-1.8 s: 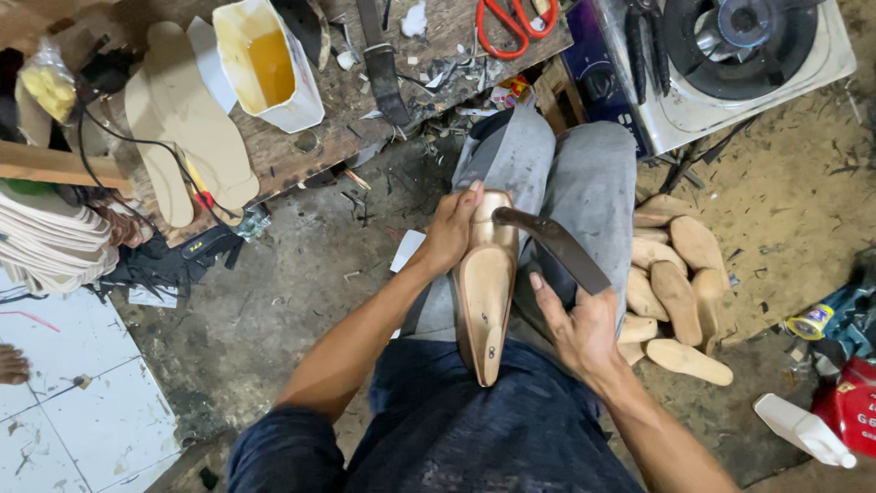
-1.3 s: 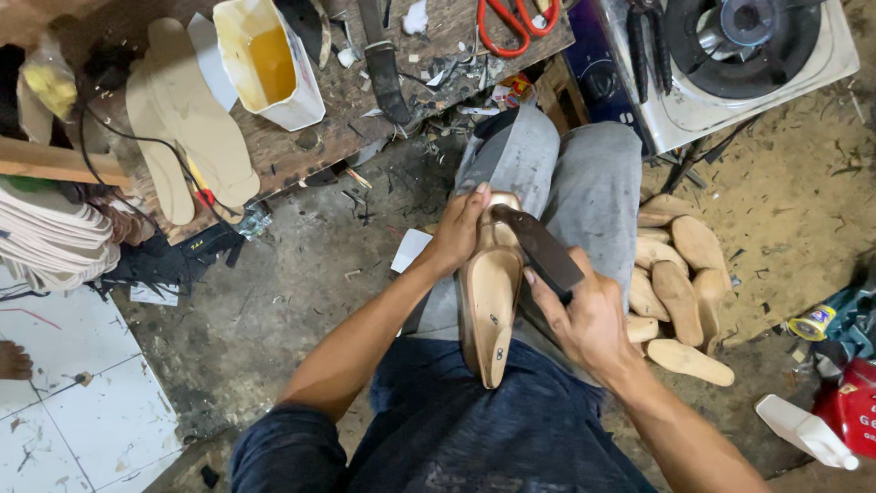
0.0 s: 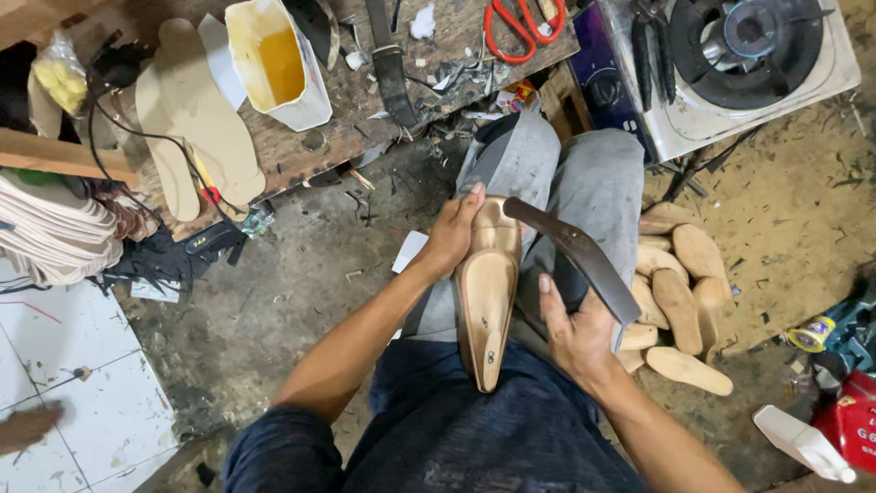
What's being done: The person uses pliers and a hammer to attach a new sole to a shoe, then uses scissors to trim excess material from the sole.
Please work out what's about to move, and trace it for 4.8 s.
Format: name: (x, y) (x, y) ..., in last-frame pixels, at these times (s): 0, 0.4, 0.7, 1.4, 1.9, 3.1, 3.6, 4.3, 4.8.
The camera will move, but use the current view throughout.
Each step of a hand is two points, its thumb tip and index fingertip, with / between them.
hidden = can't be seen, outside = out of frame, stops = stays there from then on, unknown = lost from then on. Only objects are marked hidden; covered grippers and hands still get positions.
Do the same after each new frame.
bronze shoe on a wooden last: (489, 290) (487, 290) (483, 288) (475, 291) (474, 297) (502, 87) hidden hidden hidden
cobbler's hammer with black handle: (575, 271) (563, 256) (586, 261) (619, 275) (588, 373) hidden hidden hidden hidden
left hand: (477, 191)/(492, 215) (474, 191)/(501, 213) (466, 193)/(485, 219) (451, 190)/(464, 197) (446, 191)/(486, 217) (449, 200)/(468, 181) (448, 208)/(464, 198) (438, 216)/(446, 193) (491, 225)/(492, 178)
right hand: (540, 276)/(551, 249) (541, 279)/(545, 269) (559, 271)/(555, 281) (595, 276)/(576, 288) (608, 370)/(608, 352) (592, 204)/(584, 107) unknown

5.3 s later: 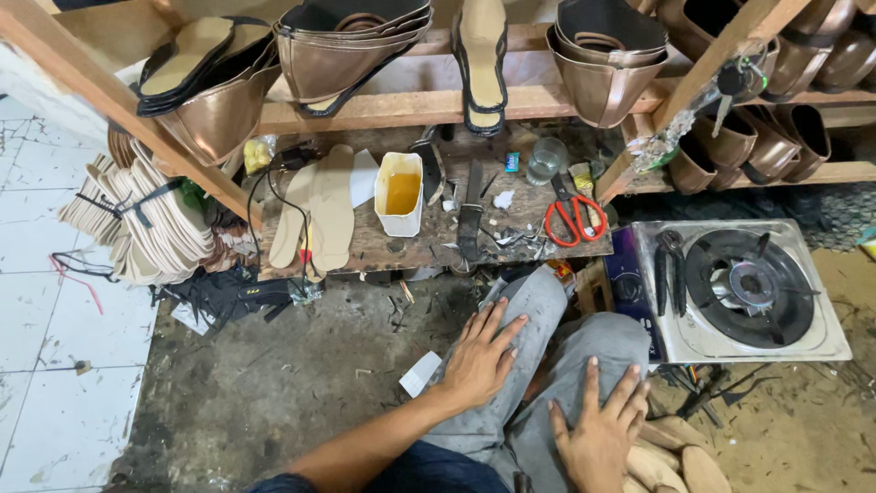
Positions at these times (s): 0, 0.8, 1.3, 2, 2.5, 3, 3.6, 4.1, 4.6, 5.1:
black and tan insole: (480, 58) (480, 58) (480, 58) (507, 25) (502, 103) (546, 312) (560, 328) (574, 342) (592, 345) (611, 352)
left hand: (513, 352)/(524, 316) (504, 341)/(512, 304) (484, 126)/(491, 99) (522, 40)/outside (505, 113)/(506, 62) (537, 287)/(581, 307) (554, 305)/(590, 323) (576, 314)/(608, 341) (605, 326)/(619, 333) (588, 333)/(593, 291)
right hand: (553, 403)/(593, 361) (551, 343)/(581, 302) (560, 346)/(589, 307) (573, 350)/(604, 312) (579, 357)/(613, 321) (573, 383)/(604, 345) (703, 442)/(702, 425) (645, 439)/(662, 428) (626, 433)/(633, 429) (618, 447)/(622, 442)

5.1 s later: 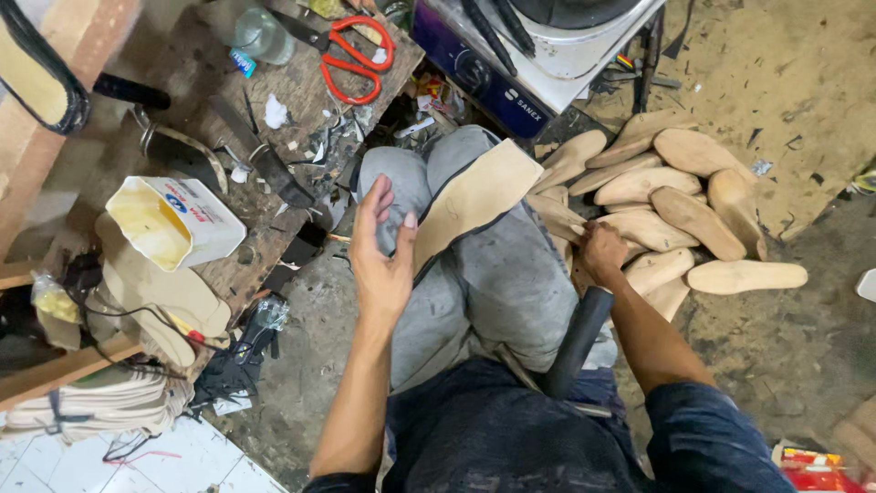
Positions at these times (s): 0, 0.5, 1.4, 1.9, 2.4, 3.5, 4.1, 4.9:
black and tan insole: (465, 203) (476, 188) (487, 182) (429, 225) (335, 298) hidden hidden (349, 270)
wooden shoe last: hidden hidden (662, 218) (690, 198) (504, 272) (376, 223) (346, 214) (386, 267)
left hand: (420, 217)/(385, 171) (477, 215)/(491, 190) (494, 200)/(507, 180) (454, 241)/(445, 205) (301, 302)/(335, 245) (323, 219)/(374, 173) (264, 199)/(346, 153) (275, 263)/(365, 185)
right hand: (578, 225)/(580, 215) (668, 221)/(669, 217) (602, 206)/(601, 190) (779, 152)/(776, 121) (504, 307)/(521, 219) (456, 318)/(439, 250) (442, 295)/(440, 249) (461, 363)/(447, 280)

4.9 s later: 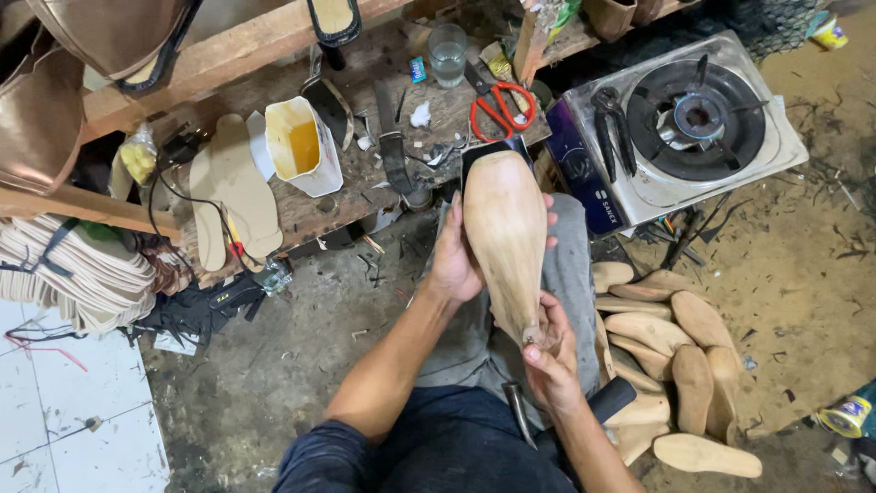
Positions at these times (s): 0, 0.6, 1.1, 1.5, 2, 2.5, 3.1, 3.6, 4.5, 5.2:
cobbler's hammer with black handle: (572, 427) (572, 427) (572, 427) (572, 427) (572, 427) (572, 427) (572, 427) (563, 381) (573, 268) (569, 407)
black and tan insole: (495, 226) (557, 225) (525, 220) (496, 207) (488, 200) (484, 205) (521, 221) (524, 222) (522, 219) (517, 225)
wooden shoe last: (508, 244) (556, 246) (527, 235) (503, 233) (489, 214) (492, 222) (523, 241) stops
left hand: (450, 191)/(531, 177) (553, 272)/(579, 214) (517, 187)/(541, 164) (487, 216)/(486, 205) (481, 208)/(480, 195) (483, 210)/(483, 195) (510, 223)/(510, 213) (517, 225)/(517, 214) (525, 228)/(499, 178) (496, 244)/(518, 206)
right hand: (528, 348)/(527, 287) (578, 315)/(610, 282) (546, 279)/(517, 219) (524, 225)/(502, 204) (440, 117)/(436, 111) (496, 160)/(497, 161) (544, 279)/(556, 265) (573, 391)/(572, 359) (551, 280)/(553, 291) (581, 400)/(580, 390)

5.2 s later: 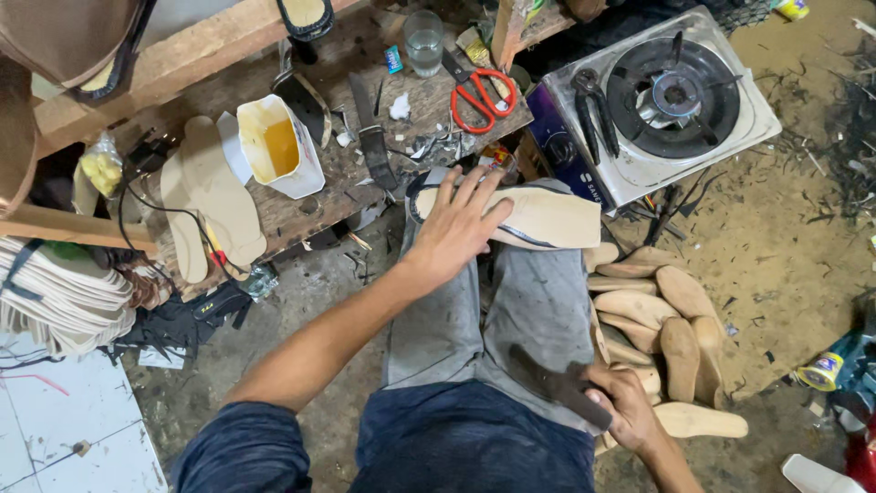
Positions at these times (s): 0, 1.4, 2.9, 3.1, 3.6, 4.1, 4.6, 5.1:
cobbler's hammer with black handle: (568, 390) (566, 410) stops
black and tan insole: (509, 216) (424, 221) (471, 294) (470, 297) (460, 318) (437, 319) (454, 313) (516, 240)
wooden shoe last: (512, 233) (429, 238) (463, 319) (463, 321) (458, 332) (430, 329) (447, 324) (521, 283)
red-handled scissors: (472, 88) (472, 88) (526, 304) (526, 305) (541, 299) (563, 302) (557, 283) (677, 314)
left hand: (488, 236)/(509, 197) (419, 185)/(416, 173) (459, 253)/(466, 236) (471, 263)/(476, 244) (489, 290)/(494, 268) (481, 307)/(490, 287) (480, 280)/(484, 260) (441, 258)/(435, 234)
right hand: (581, 383)/(580, 374) (480, 258)/(471, 222) (517, 309)/(534, 306) (519, 309)/(537, 307) (521, 311)/(549, 303) (559, 321)/(579, 308) (538, 309)/(559, 307) (586, 338)/(618, 310)

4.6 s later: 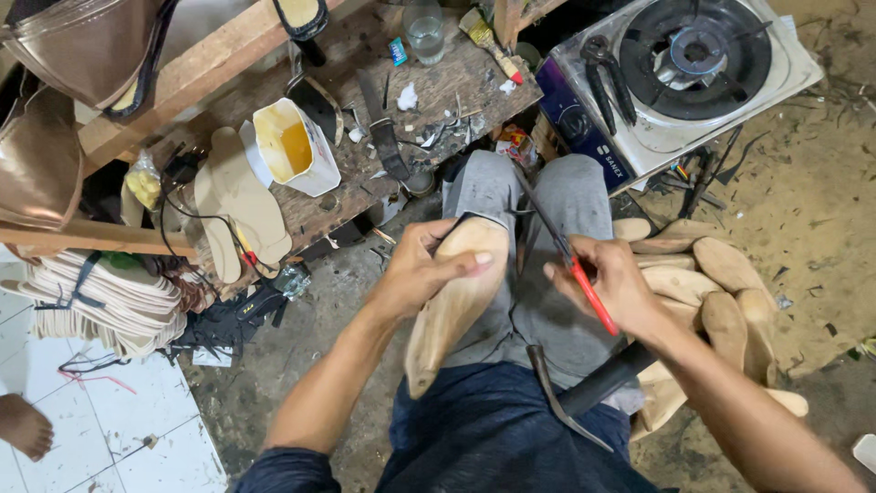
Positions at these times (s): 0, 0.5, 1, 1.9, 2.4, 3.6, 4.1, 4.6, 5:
black and tan insole: (461, 290) (523, 215) (483, 191) (408, 141) (391, 134) hidden hidden hidden hidden
wooden shoe last: (456, 301) (531, 258) (467, 207) (370, 160) (370, 156) (521, 209) (529, 202) stops
red-handled scissors: (568, 256) (701, 281) (611, 236) (543, 277) (528, 244) (459, 66) stops
bronze shoe upper: outside outside outside outside outside outside outside (551, 11) (673, 147)
left hand: (484, 256)/(489, 236) (447, 238)/(440, 216) (522, 295)/(514, 258) (475, 249)/(447, 201) (451, 230)/(433, 192) (570, 278)/(582, 251) outside (442, 46)/(449, 34) outside
right hand: (550, 284)/(572, 280) (604, 311)/(637, 281) (582, 256)/(579, 249) (523, 276)/(545, 282) (510, 230)/(527, 242) (605, 196)/(597, 213) (623, 186)/(628, 177) (544, 91)/(524, 70) (661, 249)/(676, 223)

